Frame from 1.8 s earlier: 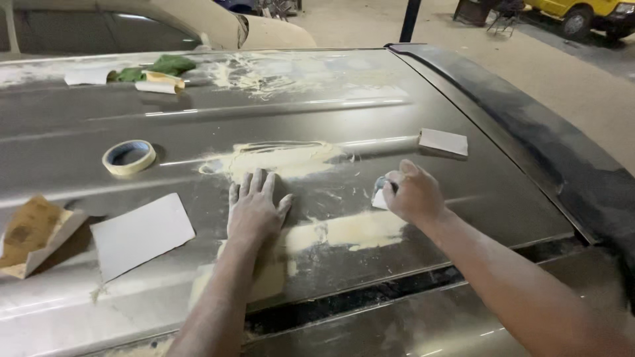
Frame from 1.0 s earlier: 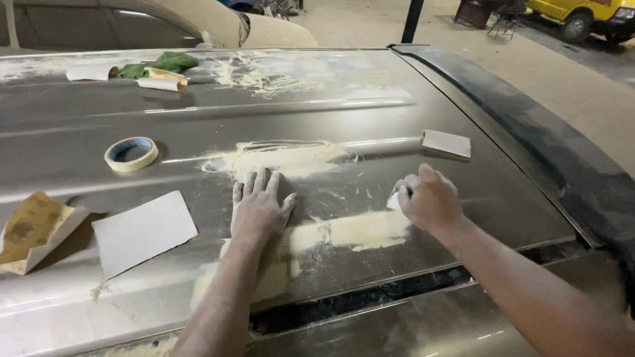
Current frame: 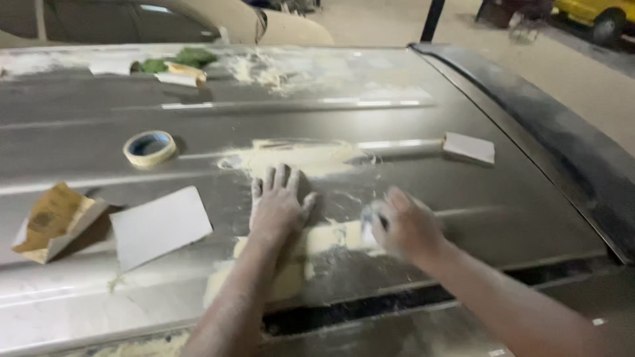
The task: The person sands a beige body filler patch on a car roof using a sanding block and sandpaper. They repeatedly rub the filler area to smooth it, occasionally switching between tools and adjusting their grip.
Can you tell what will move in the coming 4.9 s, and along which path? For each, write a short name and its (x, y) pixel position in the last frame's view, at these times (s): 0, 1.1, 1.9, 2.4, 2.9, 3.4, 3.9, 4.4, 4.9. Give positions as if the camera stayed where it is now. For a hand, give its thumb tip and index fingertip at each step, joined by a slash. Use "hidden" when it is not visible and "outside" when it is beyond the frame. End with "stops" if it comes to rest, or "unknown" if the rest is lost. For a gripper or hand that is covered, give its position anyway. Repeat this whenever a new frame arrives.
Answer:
dark sanding block wrapped in white sandpaper: (377, 227) (357, 235) (361, 232) (362, 217) (374, 239) (378, 233) (373, 237) (361, 224) (359, 218)
right hand: (372, 213)/(377, 211) (352, 215)/(357, 214) (357, 216)/(364, 218) (357, 210)/(357, 208) (358, 267)/(349, 220) (362, 252)/(360, 223) (351, 231)/(361, 220) (342, 212)/(347, 210) (347, 213)/(352, 210)

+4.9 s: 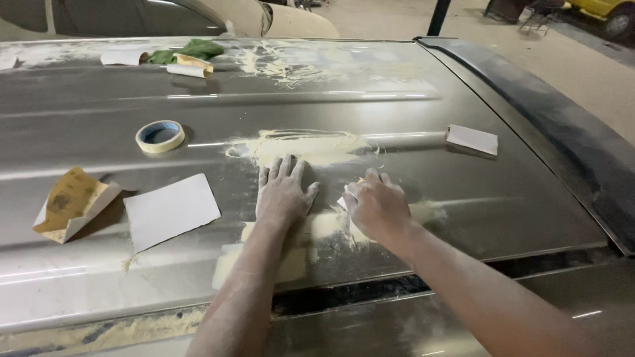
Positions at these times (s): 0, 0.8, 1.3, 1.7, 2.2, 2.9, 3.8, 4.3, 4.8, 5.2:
dark sanding block wrapped in white sandpaper: (361, 207) (409, 203) (426, 233) (431, 236) (416, 228) (387, 235) (378, 215) (367, 210) (371, 239) (371, 238)
right hand: (349, 202)/(355, 200) (395, 190)/(403, 191) (415, 200)/(421, 199) (420, 202)/(426, 199) (399, 206)/(406, 206) (367, 206)/(374, 205) (360, 201)/(366, 197) (351, 203)/(356, 197) (347, 215)/(354, 214) (351, 211)/(359, 207)

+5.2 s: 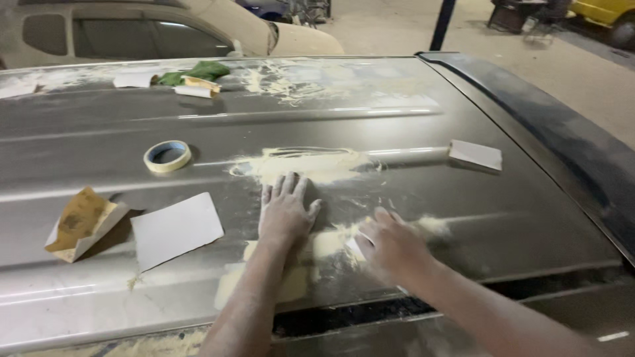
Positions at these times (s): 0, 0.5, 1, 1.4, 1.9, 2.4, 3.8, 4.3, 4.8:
dark sanding block wrapped in white sandpaper: (374, 255) (389, 239) (411, 218) (430, 219) (441, 227) (477, 258) (509, 255) (399, 251) (300, 240)
left hand: (320, 202)/(302, 174) (320, 201)/(303, 175) (319, 200)/(301, 174) (318, 202)/(303, 175) (317, 202)/(302, 176) (391, 269)/(367, 221) (458, 273)/(424, 219) (420, 283)/(384, 240) (321, 275)/(281, 218)
right hand: (354, 227)/(361, 223) (371, 218)/(378, 216) (393, 205)/(398, 203) (411, 202)/(418, 204) (425, 203)/(431, 203) (477, 225)/(464, 225) (527, 234)/(491, 234) (408, 224)/(402, 226) (342, 253)/(319, 235)

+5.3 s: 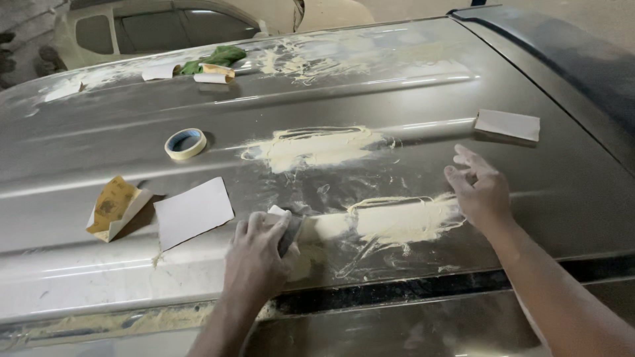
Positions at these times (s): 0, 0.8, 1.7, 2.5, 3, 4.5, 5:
dark sanding block wrapped in white sandpaper: (281, 231) (329, 237) (321, 213) (316, 210) (316, 241) (258, 258) (240, 240)
left hand: (287, 247)/(281, 215) (333, 240)/(336, 214) (336, 233)/(329, 221) (325, 224)/(323, 209) (320, 246)/(322, 215) (266, 263)/(260, 231) (262, 251)/(255, 233)
right hand: (447, 169)/(456, 146) (448, 170)/(450, 156) (448, 170)/(449, 160) (453, 169)/(453, 159) (453, 171)/(452, 162) stops

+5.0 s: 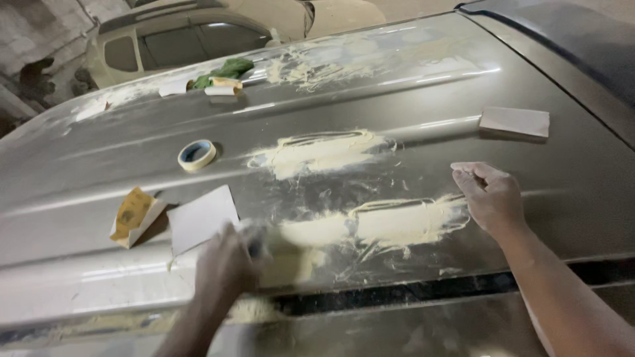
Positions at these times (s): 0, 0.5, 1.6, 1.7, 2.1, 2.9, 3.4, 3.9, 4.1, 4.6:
dark sanding block wrapped in white sandpaper: (248, 246) (251, 234) (300, 214) (300, 224) (292, 223) (327, 229) (329, 219) (333, 213) (327, 225) (292, 290)
left hand: (268, 256)/(262, 238) (273, 248)/(265, 240) (313, 239)/(308, 219) (312, 242)/(308, 226) (300, 242)/(304, 225) (332, 236)/(327, 213) (336, 234)/(335, 214) (340, 231)/(336, 211) (335, 236)/(339, 215) (290, 308)/(290, 274)

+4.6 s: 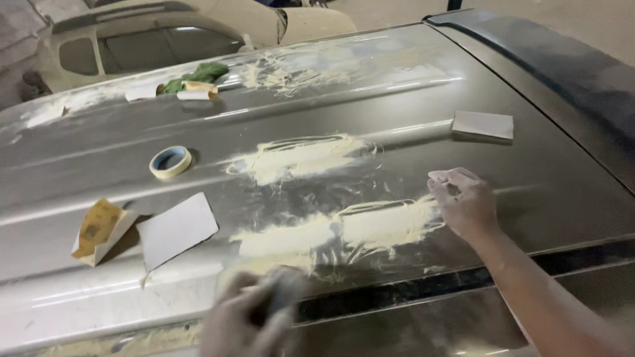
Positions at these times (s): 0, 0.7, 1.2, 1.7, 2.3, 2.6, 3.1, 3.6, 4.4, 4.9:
dark sanding block wrapped in white sandpaper: (275, 299) (194, 352) (237, 311) (278, 274) (282, 261) (282, 259) (282, 250) (276, 249) (287, 260) (277, 234)
left hand: (274, 318)/(273, 283) outside/(176, 328) (247, 339)/(234, 279) (277, 303)/(253, 265) (262, 289)/(261, 252) (289, 312)/(262, 250) (281, 280)/(259, 243) (269, 277)/(261, 252) (260, 293)/(261, 245) (258, 258)/(260, 223)
right hand: (429, 180)/(430, 175) (222, 324)/(221, 258) (331, 275)/(336, 233) (309, 285)/(302, 246) (301, 281)/(284, 244) (300, 288)/(277, 246) (295, 263)/(277, 240) (290, 268)/(277, 242) (299, 274)/(285, 234) (285, 252)/(274, 212)

